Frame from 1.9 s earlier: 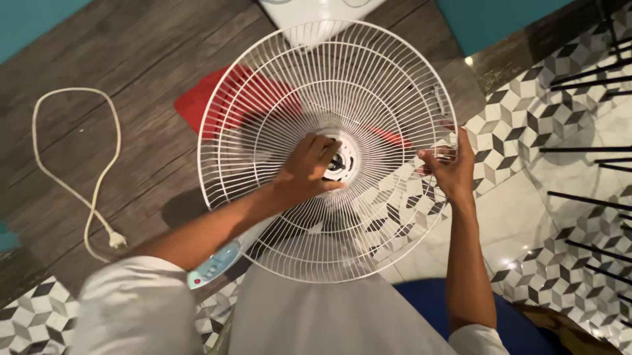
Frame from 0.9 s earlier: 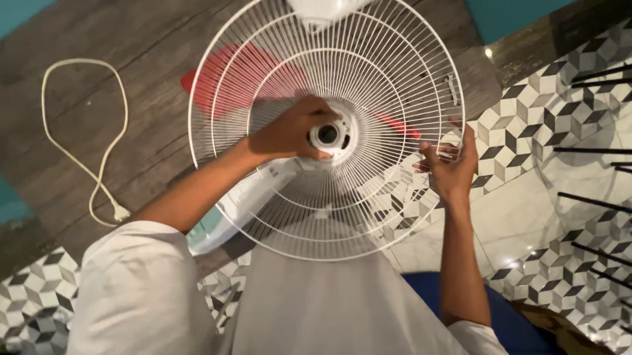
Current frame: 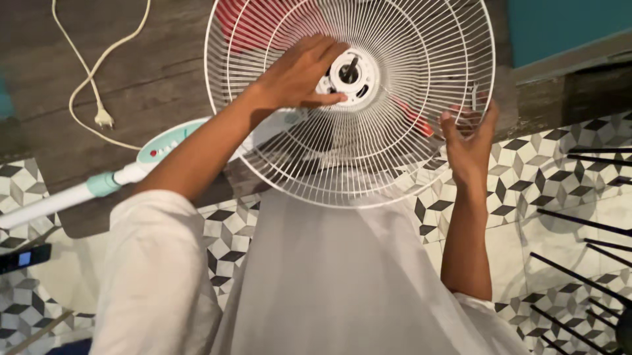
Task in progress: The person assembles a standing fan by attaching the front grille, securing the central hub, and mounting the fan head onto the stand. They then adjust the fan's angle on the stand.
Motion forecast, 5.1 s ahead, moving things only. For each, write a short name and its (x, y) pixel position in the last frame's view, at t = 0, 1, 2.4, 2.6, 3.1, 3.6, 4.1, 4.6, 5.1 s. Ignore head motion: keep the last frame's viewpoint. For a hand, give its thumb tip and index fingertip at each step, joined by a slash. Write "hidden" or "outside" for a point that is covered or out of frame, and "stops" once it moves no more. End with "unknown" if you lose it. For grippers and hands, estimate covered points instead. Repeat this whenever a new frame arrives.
white wire fan grille: (350, 77) (350, 76) (345, 67) (349, 66) (344, 68) (348, 67) (352, 77) (353, 78) (355, 92)
white plastic lock nut: (347, 74) (348, 74) (351, 78) (353, 77) (352, 81) (356, 74) (355, 79) (356, 84) (356, 97)
left hand: (340, 100)/(341, 51) (358, 95)/(346, 55) (354, 98)/(356, 54) (359, 98)/(354, 54) (351, 103)/(361, 50) (362, 95)/(359, 52) (360, 102)/(348, 56) (354, 106)/(365, 63) (357, 112)/(365, 78)
right hand: (444, 116)/(479, 92) (458, 117)/(475, 103) (458, 124)/(470, 110) (458, 124)/(471, 111) (459, 124)/(470, 111) (455, 127)/(463, 115) (459, 119)/(478, 101) (456, 116)/(476, 88) (461, 115)/(476, 91)

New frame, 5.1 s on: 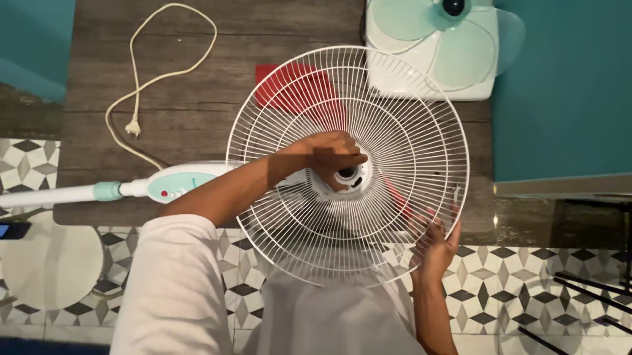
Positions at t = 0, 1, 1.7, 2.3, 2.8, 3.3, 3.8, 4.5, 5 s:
white wire fan grille: (348, 168) (348, 164) (352, 156) stops
white plastic lock nut: (347, 173) (348, 168) (352, 158) (353, 159) (354, 158) (357, 157) (355, 159) stops
left hand: (343, 186)/(360, 160) (346, 188)/(347, 149) (365, 171)/(341, 142) (353, 177)/(358, 143) (364, 176)/(352, 138) (366, 174)/(358, 142) (357, 179)/(363, 142) (354, 179)/(365, 142) (370, 178)/(350, 135)
right hand: (432, 222)/(450, 207) (432, 226)/(455, 208) (429, 231)/(457, 214) (430, 228)/(459, 214) (430, 226)/(455, 215) (426, 232)/(456, 218) (425, 232)/(454, 220) (431, 235)/(465, 218) (458, 228)/(487, 212)

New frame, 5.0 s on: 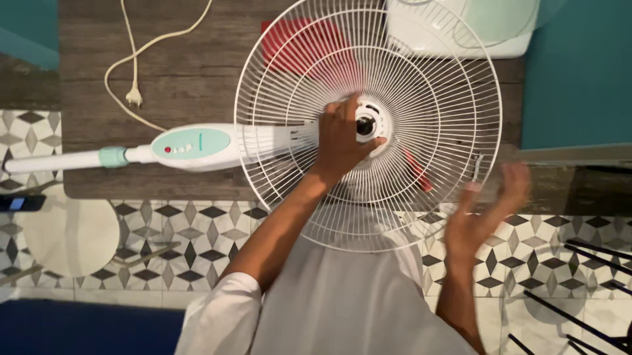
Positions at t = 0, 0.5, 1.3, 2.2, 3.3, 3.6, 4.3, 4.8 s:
left hand: (384, 142)/(360, 97) (365, 145)/(367, 98) (370, 147)/(363, 105) (367, 142)/(362, 98) (373, 149)/(354, 105) stops
right hand: (481, 187)/(512, 167) (505, 202)/(536, 187) (381, 140)/(391, 104) (377, 142)/(378, 105) (377, 138)/(371, 102) (376, 141)/(375, 107) (385, 130)/(371, 104) (383, 131)/(371, 105)

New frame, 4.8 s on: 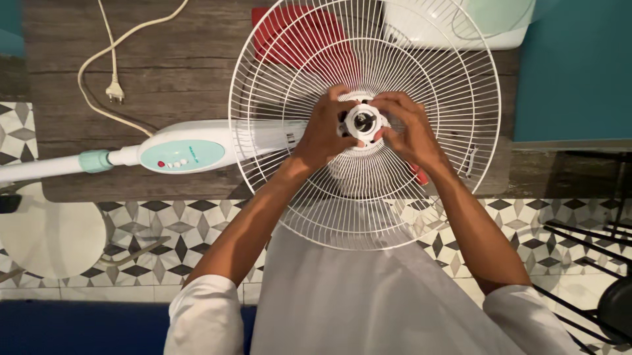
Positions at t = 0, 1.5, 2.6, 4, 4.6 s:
right hand: (378, 133)/(366, 107) (366, 149)/(367, 108) (369, 147)/(369, 112) (369, 156)/(368, 109) (369, 146)/(370, 109)

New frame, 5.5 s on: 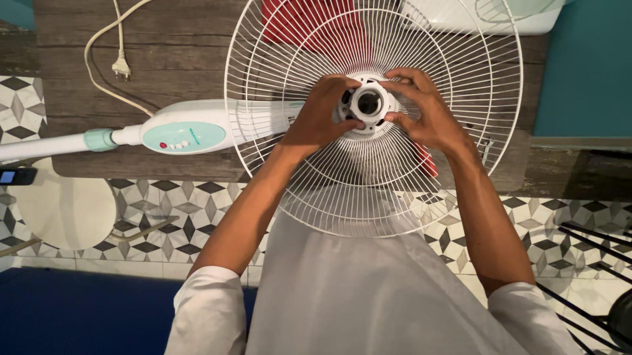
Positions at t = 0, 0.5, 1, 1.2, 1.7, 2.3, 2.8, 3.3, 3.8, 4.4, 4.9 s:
left hand: (362, 131)/(358, 86) (358, 128)/(358, 87) (357, 128)/(359, 87) (356, 128)/(359, 88) (355, 127)/(359, 86) (357, 128)/(357, 86) (352, 121)/(363, 83) (352, 123)/(363, 84) (359, 135)/(362, 83) (363, 129)/(362, 78) (351, 119)/(360, 80)
right hand: (383, 126)/(377, 89) (380, 131)/(378, 90) (378, 133)/(378, 92) (378, 133)/(378, 91) (378, 133)/(378, 91) (381, 132)/(378, 94) (378, 131)/(385, 102) (377, 131)/(386, 100) (377, 131)/(384, 98) (375, 130)/(381, 91) (378, 129)/(390, 103)

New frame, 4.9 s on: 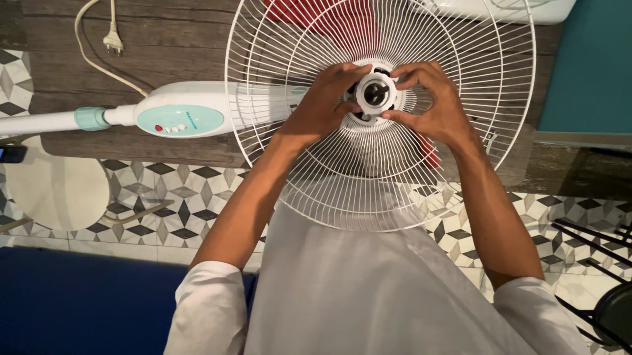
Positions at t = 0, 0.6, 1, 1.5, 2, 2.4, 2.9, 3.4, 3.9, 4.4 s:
left hand: (357, 109)/(369, 68) (368, 118)/(371, 63) (360, 110)/(365, 71) (356, 99)/(376, 72) (369, 119)/(372, 70) (367, 121)/(371, 58) (364, 111)/(372, 60) (300, 80)/(297, 50) (266, 119)/(257, 84) (265, 134)/(255, 99)
right hand: (385, 120)/(399, 93) (389, 104)/(389, 71) (384, 119)/(386, 81) (379, 128)/(389, 70) (381, 123)/(399, 88) (387, 111)/(388, 75) (385, 115)/(385, 50) (369, 120)/(384, 73) (372, 117)/(388, 71) (360, 128)/(392, 88)

